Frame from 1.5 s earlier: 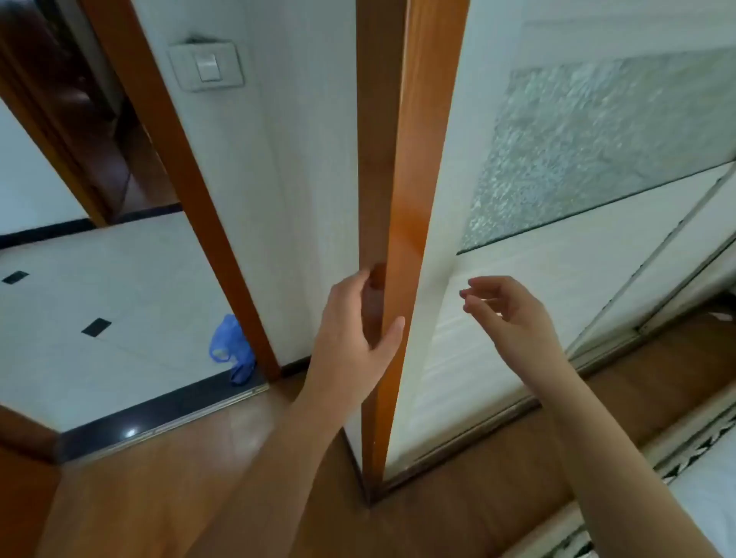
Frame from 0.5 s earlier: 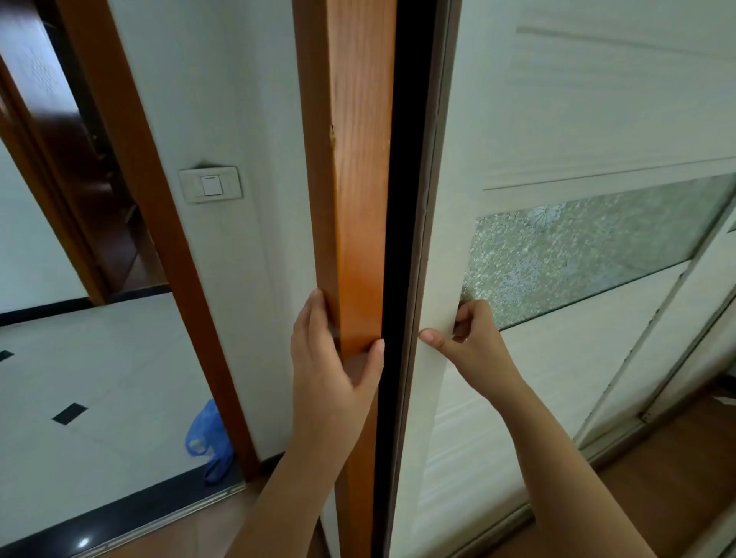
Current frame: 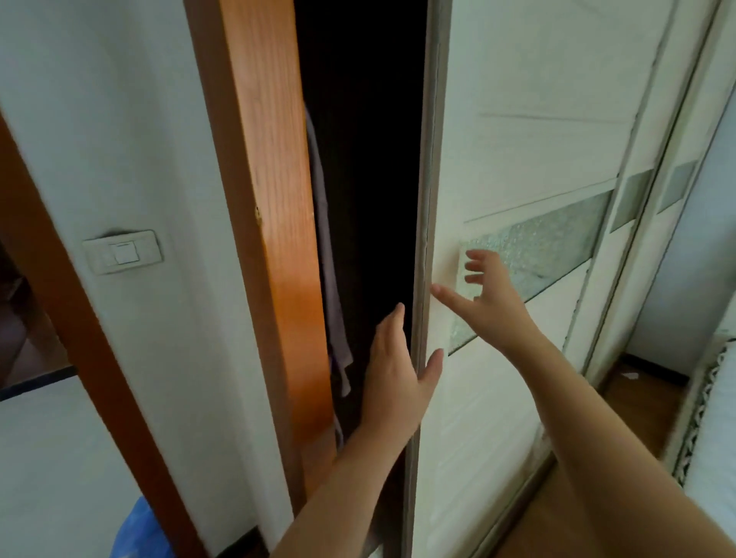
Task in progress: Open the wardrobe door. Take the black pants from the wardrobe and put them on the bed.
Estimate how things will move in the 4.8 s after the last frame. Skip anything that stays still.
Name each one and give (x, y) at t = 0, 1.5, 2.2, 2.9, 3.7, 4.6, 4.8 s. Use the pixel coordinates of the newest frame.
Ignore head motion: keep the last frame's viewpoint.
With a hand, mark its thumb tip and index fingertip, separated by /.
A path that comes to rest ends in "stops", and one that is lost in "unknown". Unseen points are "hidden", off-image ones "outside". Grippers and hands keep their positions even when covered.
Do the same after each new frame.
white sliding wardrobe door: (523, 259) (599, 203) (624, 189) (625, 192) (649, 94) stops
black shorts with white print on purple hanger: hidden (450, 212) (450, 212) (450, 212) (450, 212) (458, 188) (459, 188)
left hand: (443, 342)/(402, 293) (545, 255)/(523, 238) (592, 230)/(557, 216) (585, 235)/(571, 221) (502, 134)/(486, 113) (512, 117)/(521, 93) (506, 122)/(524, 92)
right hand: (430, 286)/(465, 248) (519, 231)/(556, 202) (558, 212)/(598, 185) (565, 208)/(589, 197) (513, 122)/(512, 113) (498, 99)/(504, 106) (493, 98)/(501, 107)

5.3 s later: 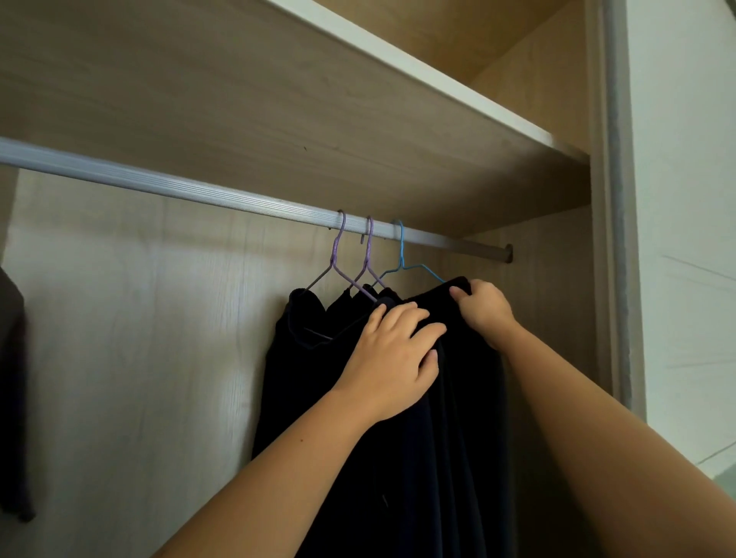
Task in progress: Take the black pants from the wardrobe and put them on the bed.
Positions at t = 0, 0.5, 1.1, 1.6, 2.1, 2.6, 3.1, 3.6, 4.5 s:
black pants on blue hanger: (474, 420) (468, 406) outside hidden hidden hidden hidden hidden hidden
black shorts with white print on purple hanger: (357, 449) (333, 462) (304, 477) (304, 477) hidden hidden hidden hidden hidden
left hand: (430, 351)/(437, 332) (416, 354)/(416, 334) (485, 465)/(493, 432) outside unknown
right hand: (453, 285)/(456, 295) (470, 256)/(475, 268) (680, 451)/(655, 465) unknown

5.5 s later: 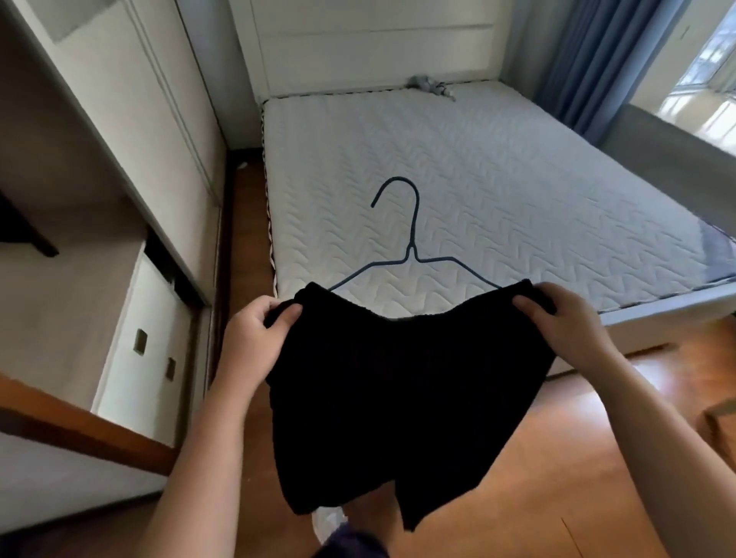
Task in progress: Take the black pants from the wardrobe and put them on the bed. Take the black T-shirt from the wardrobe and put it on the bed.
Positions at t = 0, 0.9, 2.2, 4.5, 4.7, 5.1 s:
black pants on blue hanger: (397, 397) (373, 317) (355, 351) (381, 300) stops
left hand: (295, 303)/(294, 314) (299, 183)/(296, 191) (304, 245)/(299, 250) unknown
right hand: (513, 294)/(512, 295) (424, 161)/(423, 166) (385, 235)/(390, 239) (359, 380)/(360, 387) (283, 350)/(286, 357) (146, 244)/(142, 249)

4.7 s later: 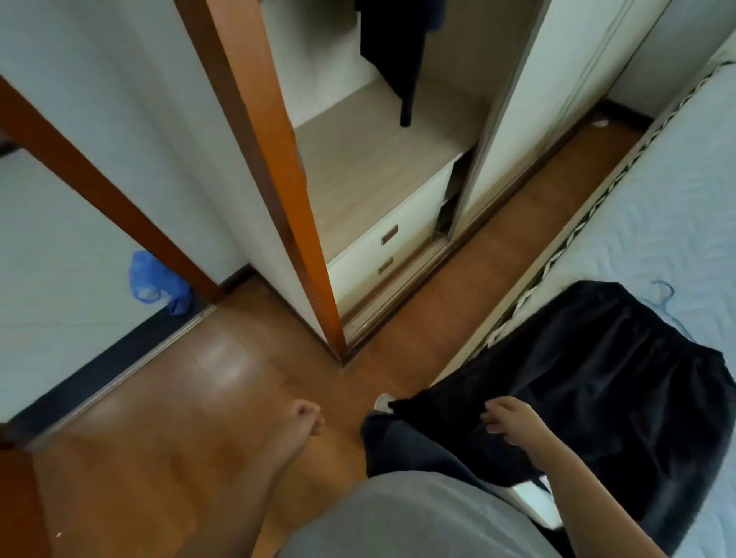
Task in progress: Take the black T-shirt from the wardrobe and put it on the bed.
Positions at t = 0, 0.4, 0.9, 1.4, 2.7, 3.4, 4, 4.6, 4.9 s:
black LI-NING T-shirt on purple hanger: hidden outside outside outside outside outside (687, 52) outside (632, 215)
black shorts with white print on purple hanger: (391, 29) (391, 29) (391, 29) (391, 29) outside outside stops
left hand: (317, 403)/(324, 411) (406, 176)/(413, 176) outside outside outside outside outside outside (669, 86)/(655, 95)
right hand: (491, 405)/(485, 410) (489, 199)/(481, 201) outside outside outside outside outside outside outside

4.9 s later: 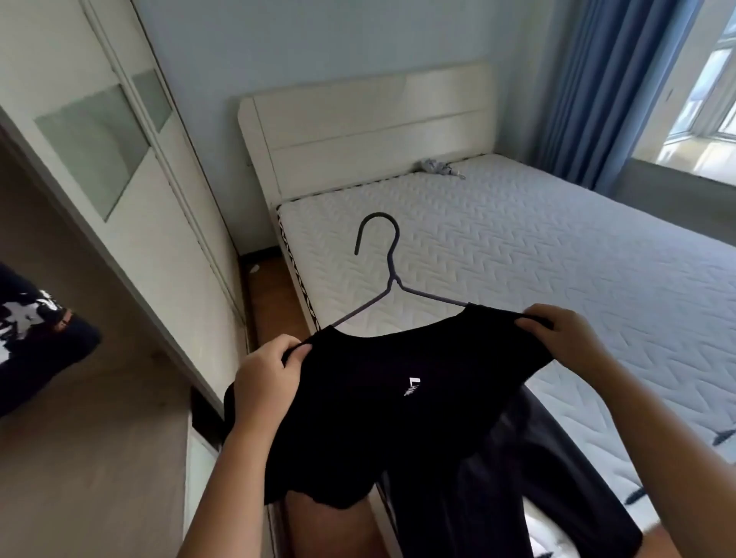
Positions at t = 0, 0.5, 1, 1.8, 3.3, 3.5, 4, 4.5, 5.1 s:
black LI-NING T-shirt on purple hanger: (379, 408) outside outside outside (654, 411) (633, 404) (547, 375) (525, 377) (563, 403)
left hand: (305, 340)/(303, 346) (496, 494)/(486, 495) outside outside (601, 343)/(604, 348) (570, 324)/(566, 336) (487, 308)/(485, 317) (472, 324)/(469, 334) (523, 346)/(515, 347)
right hand: (516, 322)/(517, 331) outside outside outside (705, 306)/(712, 309) (671, 296)/(677, 299) (566, 282)/(564, 287) (544, 303)/(546, 303) (605, 333)/(596, 324)

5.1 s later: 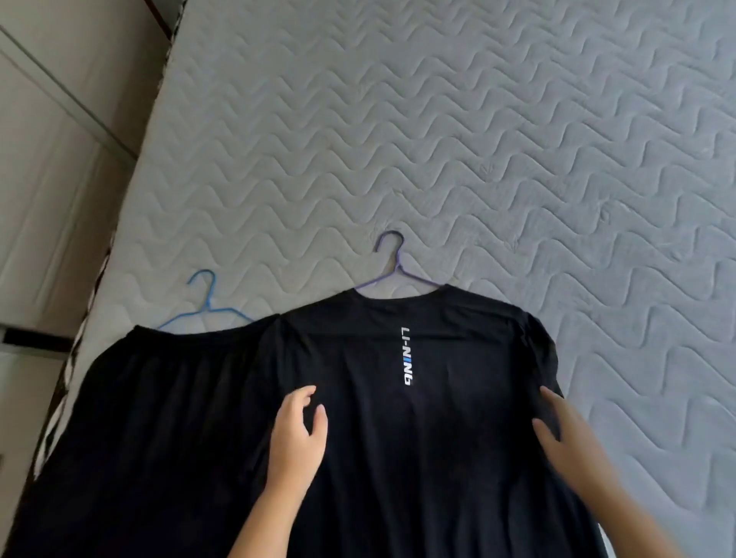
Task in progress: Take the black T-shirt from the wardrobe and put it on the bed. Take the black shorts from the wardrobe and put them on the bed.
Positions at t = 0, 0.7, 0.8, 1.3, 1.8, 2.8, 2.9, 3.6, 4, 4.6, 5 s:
left hand: (318, 403)/(317, 390) outside outside unknown
right hand: (533, 427)/(539, 392) outside outside outside outside outside outside unknown

